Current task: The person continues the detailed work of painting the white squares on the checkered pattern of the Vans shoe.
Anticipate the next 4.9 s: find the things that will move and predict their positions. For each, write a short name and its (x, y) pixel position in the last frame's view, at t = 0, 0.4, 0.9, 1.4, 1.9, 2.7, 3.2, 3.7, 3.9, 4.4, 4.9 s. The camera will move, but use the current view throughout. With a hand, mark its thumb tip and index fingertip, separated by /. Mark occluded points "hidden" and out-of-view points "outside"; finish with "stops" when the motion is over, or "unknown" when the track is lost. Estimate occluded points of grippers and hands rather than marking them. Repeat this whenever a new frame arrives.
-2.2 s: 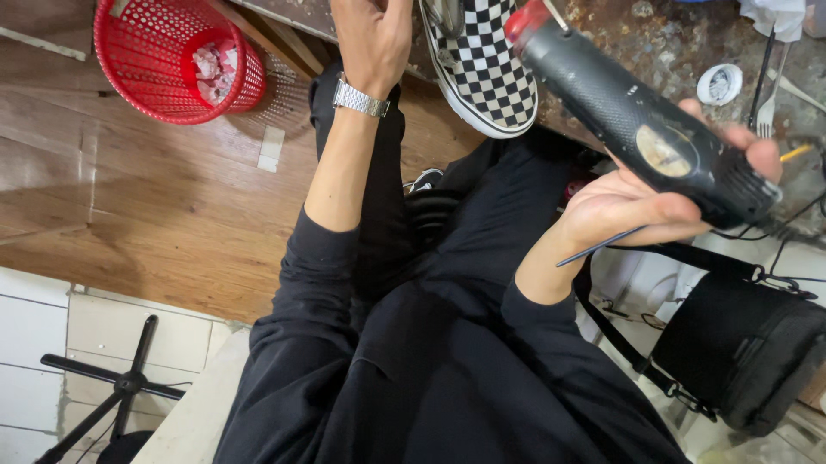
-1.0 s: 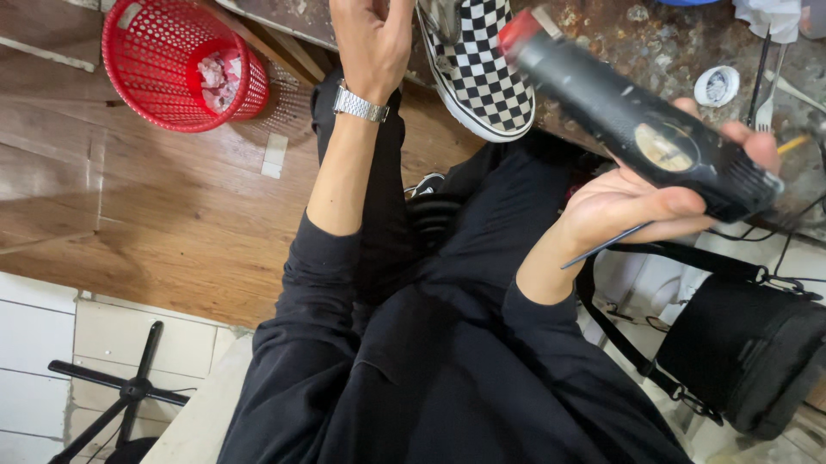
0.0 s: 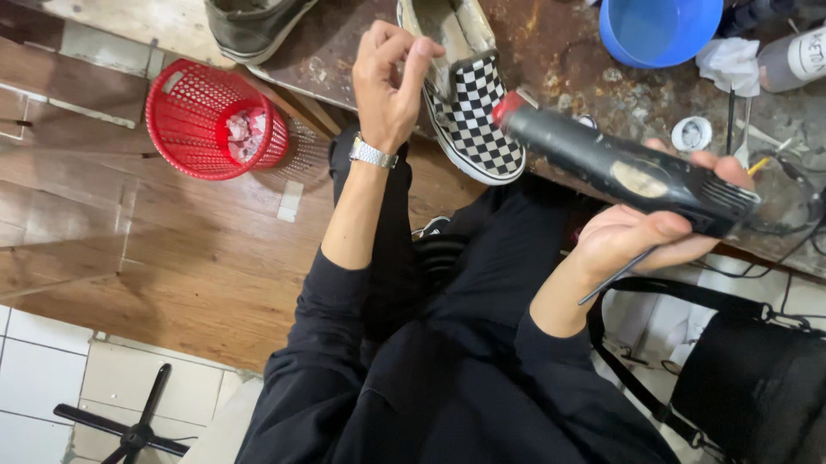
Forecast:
black heat gun with red nozzle: (622, 165) (622, 176) (617, 171) (605, 176) (608, 184) (598, 183) (587, 195) (609, 173) (614, 178) (611, 165) (613, 169)
thin dark paintbrush: (625, 271) (620, 276) (612, 274) (600, 280) (605, 283) (598, 283) (589, 291) (603, 281) (608, 283) (604, 274) (603, 277)
left hand: (423, 45)/(434, 56) (430, 47)/(441, 59) (440, 48)/(437, 56) (420, 53)/(434, 56) (429, 48)/(438, 60) stops
right hand: (673, 224)/(727, 178) (672, 227)/(726, 196) (666, 231)/(722, 189) (653, 247)/(700, 197) (656, 247)/(706, 202) (652, 255)/(700, 204) (634, 255)/(674, 210) (665, 245)/(715, 204) (667, 242)/(713, 201) (675, 235)/(720, 190) (670, 235)/(714, 198)

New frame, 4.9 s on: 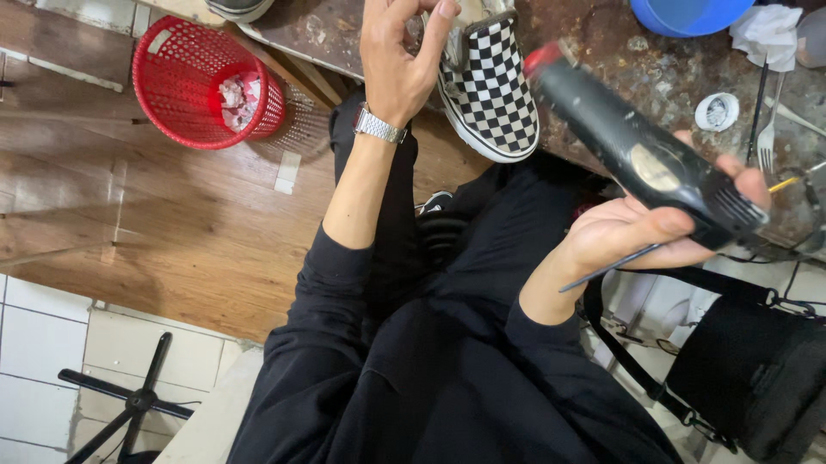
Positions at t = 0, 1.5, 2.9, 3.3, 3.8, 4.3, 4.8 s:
black heat gun with red nozzle: (640, 148) (628, 146) (660, 128) (653, 126) (715, 160) outside outside
thin dark paintbrush: (619, 264) (617, 261) (645, 244) (640, 243) (684, 280) outside outside
right hand: (697, 223)/(750, 183) (680, 225)/(731, 177) (722, 200)/(770, 152) (718, 202)/(764, 152) (813, 250)/outside outside (801, 172)/outside

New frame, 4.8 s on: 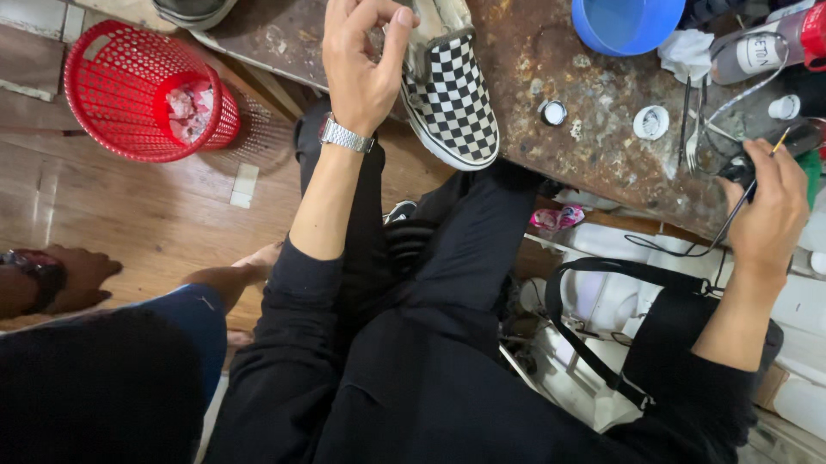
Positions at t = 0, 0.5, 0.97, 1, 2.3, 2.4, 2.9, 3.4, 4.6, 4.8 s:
black heat gun with red nozzle: (781, 148) (732, 166) stops
thin dark paintbrush: (747, 193) (755, 229) (656, 171) (657, 174) (651, 171) (651, 172) (661, 167) (663, 169) (677, 168) (686, 173)
checkered slip-on shoe: (441, 71) (441, 71) (441, 71) (441, 71) (441, 71) (441, 71) (441, 71) (410, 79) (341, 20) (391, 115)
left hand: (404, 11)/(409, 29) (393, 17)/(393, 28) (403, 16)/(410, 31) (404, 17)/(407, 29) (428, 42)/(420, 39) (429, 44)/(423, 36) (450, 182)/(417, 150) (451, 157)/(388, 134) (281, 61)/(221, 19) (246, 83)/(261, 45)
right hand: (720, 175)/(747, 143) (750, 191)/(763, 155) (654, 135)/(654, 128) (655, 136)/(656, 129) (644, 135)/(645, 125) (645, 138)/(647, 125) (654, 133)/(656, 123) (652, 134)/(655, 123) (659, 133)/(659, 118) (657, 139)/(655, 125)

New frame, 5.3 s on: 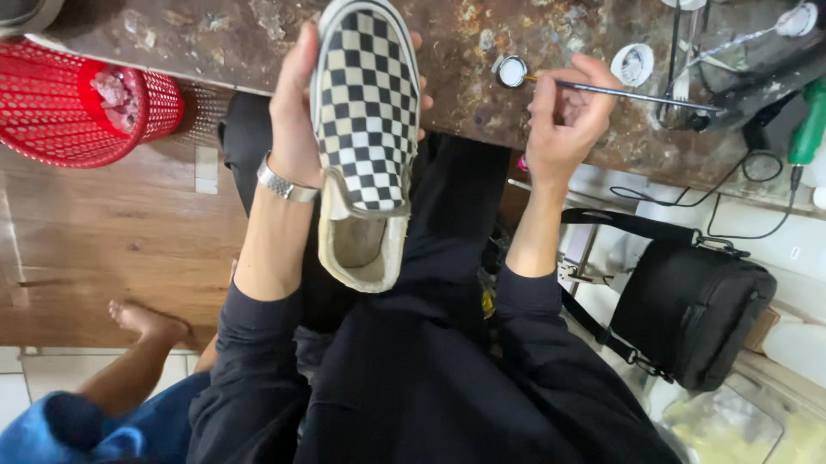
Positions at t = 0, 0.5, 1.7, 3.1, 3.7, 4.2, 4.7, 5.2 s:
thin dark paintbrush: (619, 93) (620, 74) (628, 77) (457, 126) (442, 126) stops
checkered slip-on shoe: (366, 148) (371, 140) (374, 160) (411, 188) stops
left hand: (306, 29)/(386, 19) (314, 29)/(417, 35) (327, 45)/(411, 66) (362, 99)/(378, 58) (364, 101)/(378, 60) (360, 94)/(381, 58) stops
right hand: (554, 75)/(577, 62) (550, 69)/(542, 69) (624, 102)/(576, 81) (432, 156)/(421, 152) (408, 169)/(402, 163) (399, 169)/(387, 154) (395, 161)/(389, 149) (398, 161)/(388, 151)

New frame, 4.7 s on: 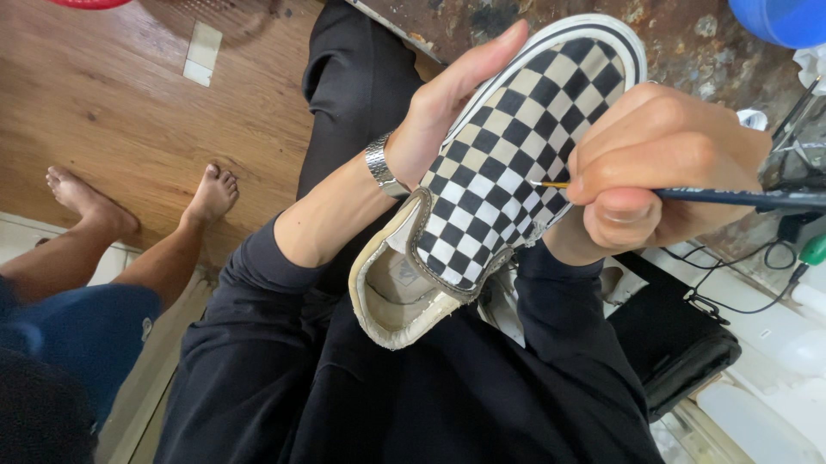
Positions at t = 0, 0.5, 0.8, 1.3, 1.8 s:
left hand: (489, 68)/(522, 32) (488, 65)/(523, 32) (489, 60)/(530, 34) (494, 52)/(538, 41) (497, 50)/(546, 42)

